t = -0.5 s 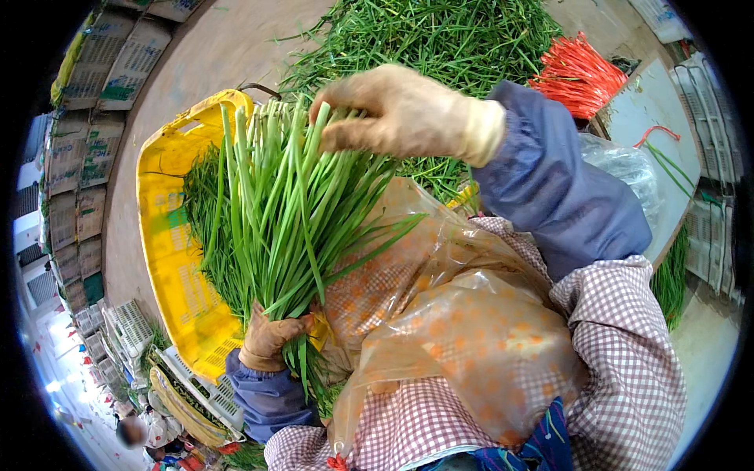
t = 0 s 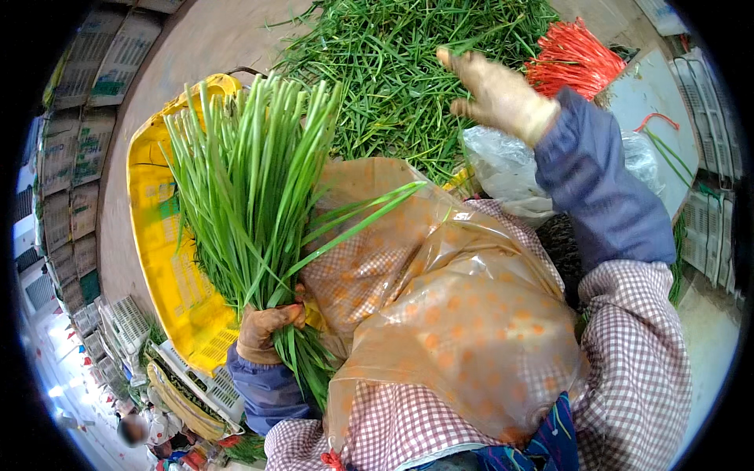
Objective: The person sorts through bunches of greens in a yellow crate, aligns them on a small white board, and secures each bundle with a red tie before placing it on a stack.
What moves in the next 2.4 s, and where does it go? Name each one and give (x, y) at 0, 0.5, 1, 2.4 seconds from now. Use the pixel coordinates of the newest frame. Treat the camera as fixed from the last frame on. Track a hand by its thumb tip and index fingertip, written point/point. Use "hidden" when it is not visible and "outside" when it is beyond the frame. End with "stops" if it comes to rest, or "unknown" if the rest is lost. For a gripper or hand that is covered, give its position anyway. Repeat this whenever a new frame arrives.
bunch of green chives: (257, 206) (291, 208) (386, 240) (429, 232)
left hand: (289, 313)/(296, 284) (310, 301)/(271, 267) (307, 392)/(270, 328) (410, 282)/(402, 199)
right hand: (448, 91)/(442, 50) (361, 139)/(324, 156) (365, 134)/(319, 157) (580, 64)/(554, 60)

